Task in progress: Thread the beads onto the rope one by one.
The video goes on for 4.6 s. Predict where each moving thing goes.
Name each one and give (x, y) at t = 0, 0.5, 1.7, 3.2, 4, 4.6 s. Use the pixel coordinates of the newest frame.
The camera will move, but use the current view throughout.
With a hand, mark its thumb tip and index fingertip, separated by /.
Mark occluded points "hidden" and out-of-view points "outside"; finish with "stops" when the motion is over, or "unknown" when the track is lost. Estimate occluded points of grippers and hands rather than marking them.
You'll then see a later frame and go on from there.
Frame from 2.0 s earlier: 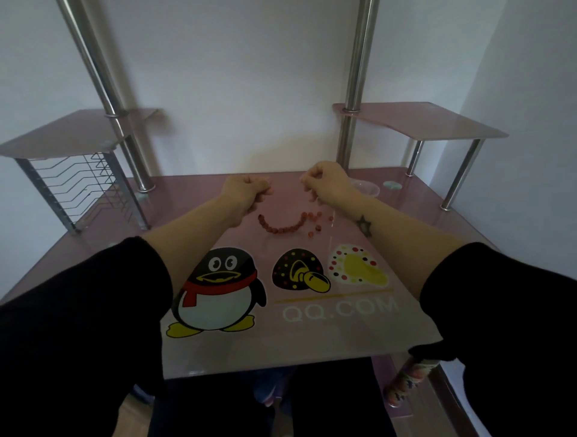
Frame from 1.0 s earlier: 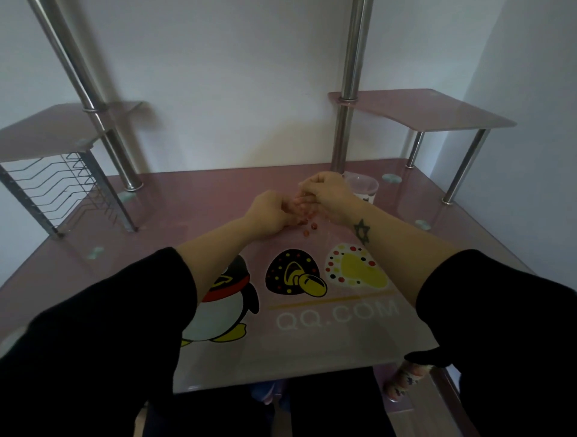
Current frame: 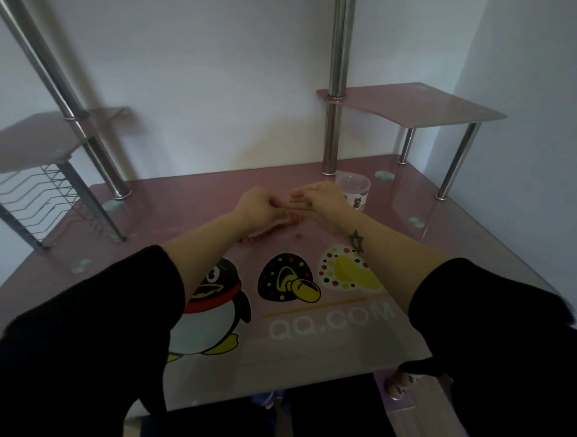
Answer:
left hand: (289, 212)/(285, 214) (264, 209)/(266, 206) (261, 211)/(264, 211) (264, 213)/(267, 213) (266, 213)/(269, 213) (263, 210)/(266, 211)
right hand: (303, 201)/(292, 198) (279, 206)/(282, 199) (283, 201)/(288, 194) (289, 204)/(291, 196) (275, 213)/(276, 209) (278, 205)/(279, 208)

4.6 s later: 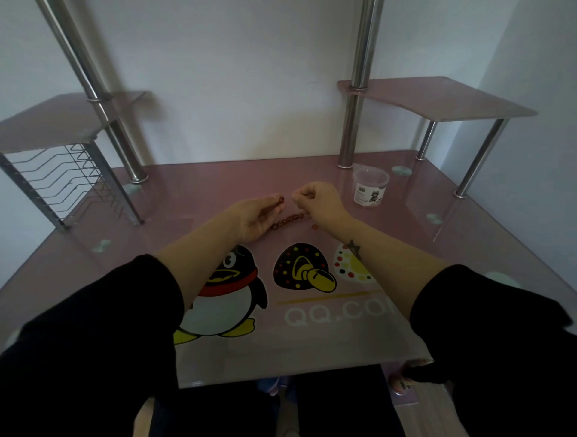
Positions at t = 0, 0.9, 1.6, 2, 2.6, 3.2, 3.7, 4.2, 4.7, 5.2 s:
red bead bracelet on clear string: (288, 219) (289, 219) (289, 219) (289, 219) (291, 218) (290, 220) (287, 222) (288, 220) (286, 223) (278, 225)
left hand: (279, 199)/(283, 200) (279, 198)/(283, 199) (278, 199)/(282, 200) (278, 200)/(283, 200) (281, 200)/(285, 200) (281, 198)/(285, 200) (282, 201)/(287, 202) (285, 198)/(286, 203) (283, 193)/(281, 204) (283, 186)/(282, 197)
right hand: (295, 195)/(295, 198) (293, 200)/(296, 192) (289, 202)/(291, 195) (291, 201)/(294, 194) (289, 201)/(293, 194) (287, 205)/(288, 200) (288, 205)/(292, 199) (285, 206)/(292, 199) (287, 208)/(289, 203) (287, 205)/(282, 200)

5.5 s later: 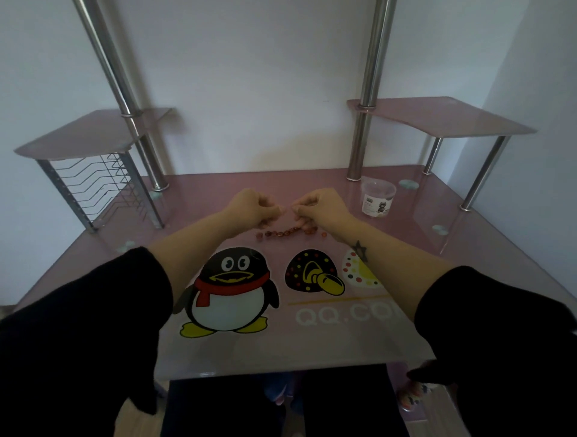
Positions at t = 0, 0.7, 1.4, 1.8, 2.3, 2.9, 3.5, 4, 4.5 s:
red bead bracelet on clear string: (286, 232) (283, 234) (298, 223) (300, 222) (297, 221) (296, 215) (297, 225) stops
left hand: (283, 211)/(274, 217) (256, 261)/(259, 259) (302, 180)/(305, 182) (304, 184)/(308, 182) (296, 181)/(299, 182) (296, 170)/(299, 171) (290, 190)/(293, 175) (287, 185)/(289, 184) (290, 191)/(293, 191)
right hand: (294, 209)/(294, 210) (292, 213)/(293, 215) (302, 176)/(302, 176) (299, 171)/(298, 172) (298, 181)/(302, 189) (300, 186)/(297, 183) (306, 188)/(306, 188) (301, 186)/(299, 187) (296, 187)/(296, 193)

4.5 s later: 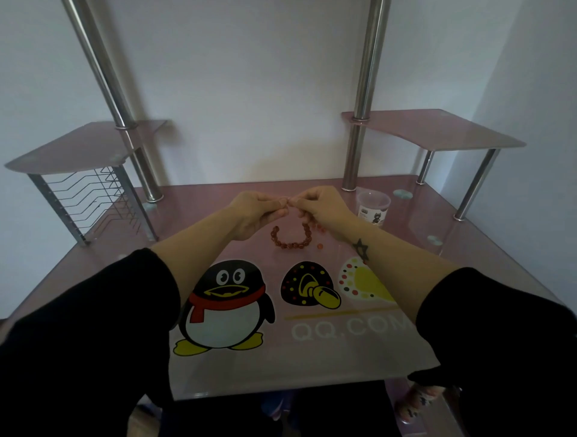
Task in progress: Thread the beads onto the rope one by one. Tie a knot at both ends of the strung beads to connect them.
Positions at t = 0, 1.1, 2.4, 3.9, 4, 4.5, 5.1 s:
left hand: (285, 203)/(288, 203) (283, 211)/(279, 214) (254, 217)/(251, 224) (286, 214)/(285, 216) (286, 215)/(285, 214) (286, 220)/(285, 213) (289, 208)/(290, 202)
right hand: (291, 199)/(291, 205) (288, 210)/(292, 216) (322, 209)/(320, 215) (293, 213)/(291, 213) (293, 213)/(293, 216) (299, 221)/(292, 213) (291, 220)/(285, 218)

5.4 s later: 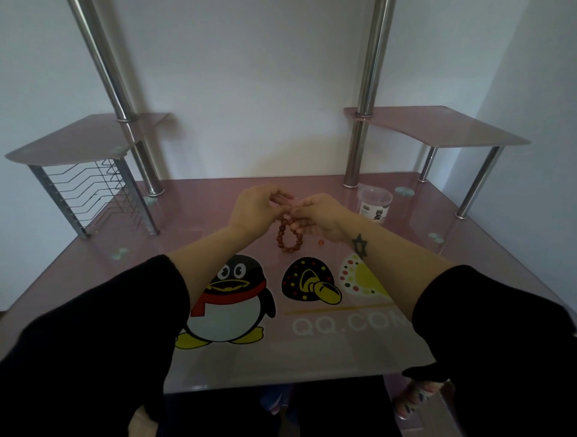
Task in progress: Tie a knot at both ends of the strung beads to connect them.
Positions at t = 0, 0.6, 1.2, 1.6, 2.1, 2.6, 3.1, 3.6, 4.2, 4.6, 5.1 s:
red bead bracelet on clear string: (289, 235) (285, 223) (282, 224) (289, 235) (278, 228) (276, 225) (273, 223) (276, 226) (293, 225) stops
left hand: (288, 205)/(291, 197) (265, 213)/(262, 216) (271, 203)/(269, 206) (283, 205)/(290, 217) (282, 204)/(283, 214) (271, 220)/(267, 210) (267, 218)/(268, 214) (282, 220)/(284, 218) (316, 241)/(320, 234) (311, 229)/(312, 216) (317, 221)/(314, 222)
right hand: (289, 213)/(287, 216) (316, 211)/(313, 213) (294, 204)/(293, 206) (294, 199)/(293, 203) (279, 221)/(278, 219) (283, 219)/(288, 225) (283, 218)/(282, 221) (289, 222)/(289, 225) (327, 242)/(330, 245) (329, 223)/(331, 227) (337, 220)/(333, 220)

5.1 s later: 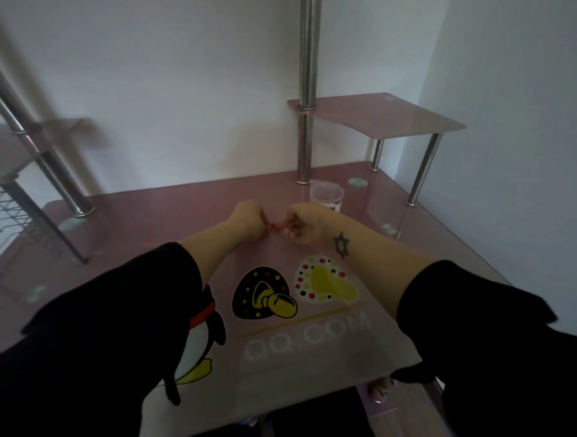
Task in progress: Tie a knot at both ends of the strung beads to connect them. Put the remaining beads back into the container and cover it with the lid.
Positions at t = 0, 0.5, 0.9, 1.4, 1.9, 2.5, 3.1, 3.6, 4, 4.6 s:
handful of loose red beads: (281, 227) (281, 227) (307, 228) (304, 233) (298, 228) (316, 230) (308, 232) (321, 232) (321, 232) (318, 224)
left hand: (269, 225)/(266, 226) (295, 211)/(287, 214) (287, 223)/(277, 227) (276, 234)/(271, 234) (302, 223)/(304, 224) (286, 220)/(289, 213) (303, 217)/(288, 223) (298, 227)/(296, 218) (298, 227)/(289, 231) (317, 210)/(312, 213)
right hand: (289, 223)/(284, 223) (286, 208)/(279, 209) (302, 224)/(296, 225) (296, 230)/(292, 229) (302, 204)/(283, 212) (313, 223)/(306, 224) (305, 218)/(297, 219) (315, 226)/(309, 226) (313, 220)/(307, 225) (307, 212)/(303, 215)

